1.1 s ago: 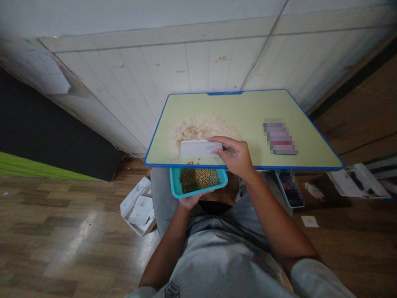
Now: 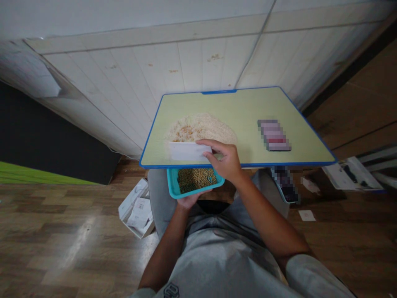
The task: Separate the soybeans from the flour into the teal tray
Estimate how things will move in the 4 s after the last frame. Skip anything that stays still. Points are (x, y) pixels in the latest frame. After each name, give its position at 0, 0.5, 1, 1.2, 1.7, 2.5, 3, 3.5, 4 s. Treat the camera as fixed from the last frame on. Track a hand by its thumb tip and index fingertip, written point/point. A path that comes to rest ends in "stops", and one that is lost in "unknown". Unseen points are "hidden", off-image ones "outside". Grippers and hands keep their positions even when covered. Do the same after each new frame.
white plastic scraper card: (189, 151) (184, 151) (194, 144) (198, 140) (196, 150) (202, 138) stops
right hand: (205, 153)/(195, 142) (199, 153)/(187, 143) (207, 148)/(197, 136) (211, 145)/(202, 133) (211, 151)/(201, 140) (215, 143)/(207, 130) stops

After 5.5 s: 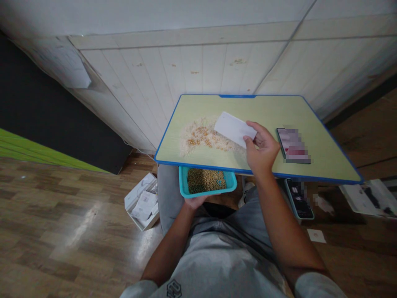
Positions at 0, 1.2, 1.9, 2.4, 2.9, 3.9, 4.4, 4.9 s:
white plastic scraper card: (234, 130) (220, 142) (218, 144) (215, 151) (214, 156) (207, 149) (200, 154) (201, 151)
teal tray of beans: (207, 180) (208, 180) (207, 180) (208, 180) (208, 180) (202, 179) (196, 178) (197, 178)
left hand: (189, 177)/(201, 169) (188, 174)/(203, 166) (188, 175)/(203, 168) (189, 175)/(202, 167) (189, 175)/(202, 166) (183, 176)/(196, 167) (179, 176)/(192, 167) (179, 176)/(193, 167)
right hand: (245, 137)/(245, 123) (233, 148)/(228, 136) (231, 149)/(226, 138) (228, 154)/(223, 145) (228, 158)/(220, 150) (221, 153)/(213, 144) (214, 156)/(205, 148) (215, 155)/(208, 147)

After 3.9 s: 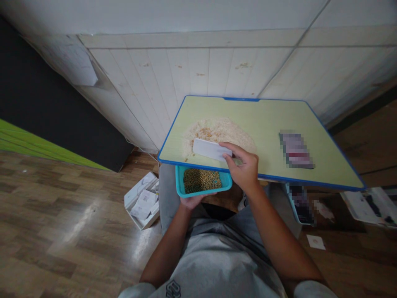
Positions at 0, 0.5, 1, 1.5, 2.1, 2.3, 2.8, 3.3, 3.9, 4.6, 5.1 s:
white plastic scraper card: (212, 150) (204, 154) (205, 151) (187, 150) (204, 141) (211, 141) (228, 128) (200, 138) (216, 137) (246, 100) (226, 120)
teal tray of beans: (203, 180) (198, 178) (199, 178) (195, 179) (199, 180) (200, 180) (202, 180) (201, 181) (203, 181) (206, 183) (210, 185)
left hand: (185, 176)/(198, 168) (180, 176)/(194, 167) (181, 175)/(195, 167) (182, 175)/(192, 165) (184, 175)/(196, 167) (183, 176)/(196, 168) (184, 177)/(197, 169) (185, 177)/(196, 168) (185, 177)/(197, 169) (190, 177)/(202, 171) (192, 182)/(201, 175)
right hand: (225, 155)/(217, 145) (218, 158)/(209, 149) (219, 157)/(213, 148) (200, 155)/(188, 142) (213, 150)/(208, 135) (220, 149)/(216, 135) (234, 140)/(242, 123) (203, 140)/(206, 132) (220, 139)/(226, 133) (251, 107)/(259, 95) (236, 120)/(235, 114)

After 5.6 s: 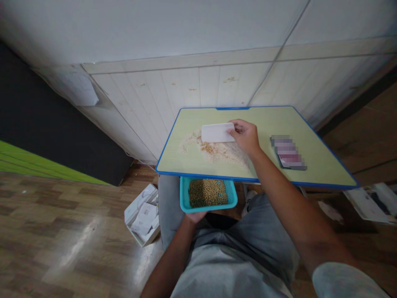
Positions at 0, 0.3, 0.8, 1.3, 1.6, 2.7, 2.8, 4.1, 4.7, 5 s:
white plastic scraper card: (218, 132) (218, 134) (220, 137) (222, 139) (224, 140) (228, 137) (228, 139) (236, 146) (236, 150) (236, 151)
right hand: (227, 131)/(225, 126) (227, 131)/(226, 127) (229, 133)/(228, 129) (231, 135)/(230, 130) (232, 134)/(232, 129) (237, 133)/(236, 128) (237, 135)/(235, 129) (247, 145)/(250, 141) (247, 148)/(249, 143) (246, 149)/(248, 145)

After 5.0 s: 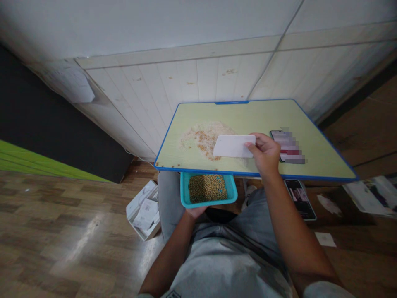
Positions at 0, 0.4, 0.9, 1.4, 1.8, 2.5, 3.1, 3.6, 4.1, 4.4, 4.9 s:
white plastic scraper card: (234, 146) (232, 150) (228, 153) (227, 157) stops
teal tray of beans: (208, 188) (208, 189) (208, 189) (206, 189) (206, 189) (198, 187) (191, 185) stops
right hand: (244, 143)/(246, 139) (242, 146)/(243, 142) (238, 149)/(240, 144) (236, 153)/(236, 147) stops

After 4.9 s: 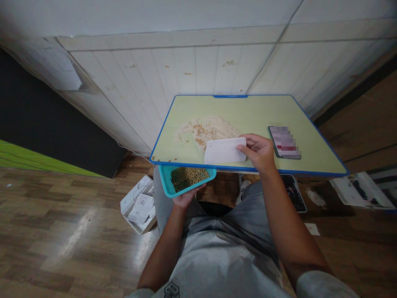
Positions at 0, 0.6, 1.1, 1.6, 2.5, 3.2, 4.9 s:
white plastic scraper card: (225, 151) (225, 151) (225, 150) (225, 151) (176, 148) (166, 149) (163, 157)
teal tray of beans: (187, 178) (187, 178) (188, 177) (190, 178) (191, 175) (183, 178) (179, 179)
left hand: (172, 176)/(185, 167) (173, 175)/(185, 165) (173, 175)/(186, 166) (174, 176)/(187, 167) (173, 177)/(188, 166) (166, 177)/(182, 171) (159, 177)/(177, 171)
right hand: (234, 146)/(236, 141) (234, 147)/(237, 141) (234, 147)/(237, 141) (234, 147)/(237, 141) (186, 148)/(187, 143) (175, 148)/(175, 144) (173, 153)/(170, 152)

